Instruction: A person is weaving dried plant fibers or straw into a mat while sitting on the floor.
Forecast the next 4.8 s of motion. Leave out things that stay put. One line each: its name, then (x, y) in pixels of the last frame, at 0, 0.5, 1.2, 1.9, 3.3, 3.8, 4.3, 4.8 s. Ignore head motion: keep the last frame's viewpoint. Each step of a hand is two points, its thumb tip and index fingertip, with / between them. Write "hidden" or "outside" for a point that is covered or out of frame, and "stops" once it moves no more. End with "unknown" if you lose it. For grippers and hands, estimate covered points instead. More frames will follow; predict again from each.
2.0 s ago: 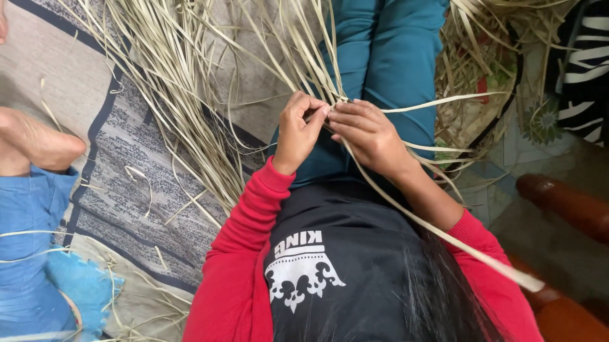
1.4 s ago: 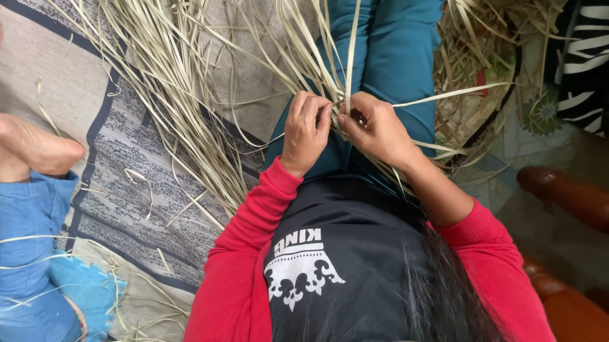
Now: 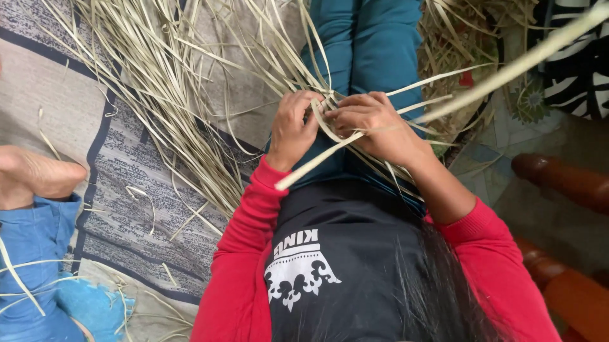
partly woven bunch of straw strips: (327, 103) (323, 106) (328, 96) (328, 93) (327, 115) (330, 117) stops
left hand: (318, 107)/(322, 106) (321, 102)/(314, 117) (328, 99)/(324, 96) (334, 100)/(331, 104) (330, 112)/(323, 112) (332, 108)/(326, 113) (340, 118)/(333, 122) (338, 119)/(332, 117)
right hand: (338, 132)/(342, 129) (349, 101)/(349, 97) (334, 108)/(332, 107) (332, 86)/(348, 91) (346, 130)/(343, 120) (344, 124)/(349, 122) (346, 123)/(349, 129) (351, 117)/(346, 108)

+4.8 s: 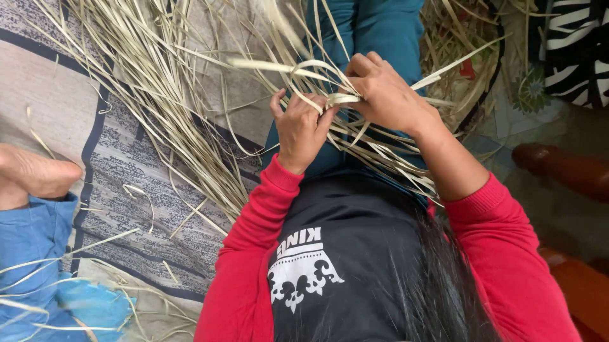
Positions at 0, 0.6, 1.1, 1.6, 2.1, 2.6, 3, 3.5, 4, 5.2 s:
partly woven bunch of straw strips: (329, 105) (325, 106) (331, 116) (333, 115) (332, 115) (327, 116) (334, 115) (324, 122) (323, 130) (308, 131)
left hand: (335, 106)/(328, 104) (331, 108)/(327, 102) (330, 117)/(324, 111) (334, 110)/(332, 103) (331, 107)/(329, 109) (331, 103)/(328, 106) (338, 102)/(330, 107) (323, 98)/(320, 97) (257, 109)/(266, 103) (307, 137)/(309, 138)
right hand: (349, 103)/(343, 94) (332, 102)/(336, 93) (339, 126)/(343, 123) (341, 134)/(342, 128) (344, 133)/(345, 126) (458, 126)/(460, 95) (526, 86)/(608, 64) (336, 163)/(345, 114) (355, 149)/(351, 117) (301, 134)/(303, 132)

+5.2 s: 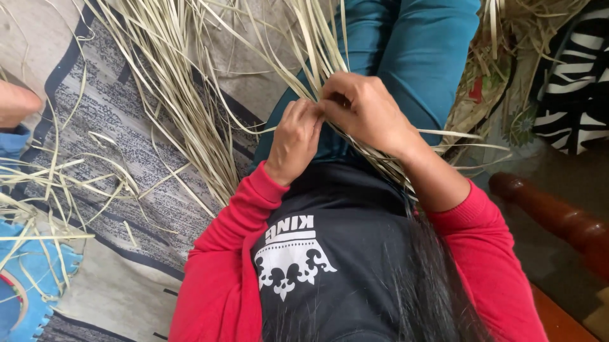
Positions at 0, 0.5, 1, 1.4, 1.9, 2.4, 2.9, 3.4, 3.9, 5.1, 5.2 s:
partly woven bunch of straw strips: (328, 106) (340, 106) (335, 108) (336, 113) (331, 107) (337, 113) (339, 109) (348, 115) (344, 110) (346, 118) (346, 120)
left hand: (322, 113)/(324, 115) (323, 112)/(322, 112) (321, 109)/(321, 116) (328, 112)/(323, 114) (324, 109)/(319, 117) (328, 108)/(322, 107) (326, 112)/(322, 114) (331, 126)/(333, 125) (333, 122)/(334, 121) (342, 122)/(337, 119) (341, 120)/(335, 119)
right hand: (322, 107)/(326, 106) (334, 130)/(333, 129) (333, 119)/(339, 118) (339, 109)/(337, 113) (340, 111)/(335, 109) (339, 139)/(330, 135) (392, 166)/(384, 159) (440, 179)/(449, 190) (342, 134)/(349, 135) (337, 142)/(343, 139) (340, 138)/(344, 135)

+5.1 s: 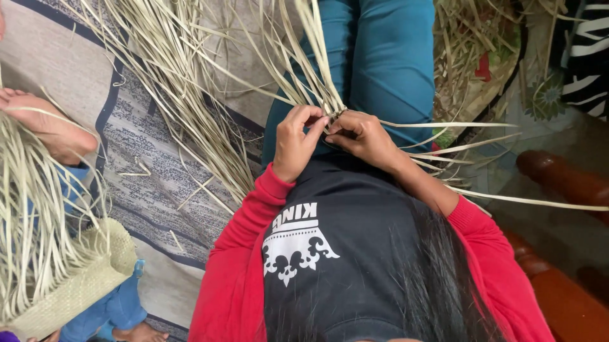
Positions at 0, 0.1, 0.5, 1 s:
right hand: (329, 138)/(333, 135) (330, 133)/(334, 131) (329, 131)/(333, 128) (333, 140)/(351, 97)

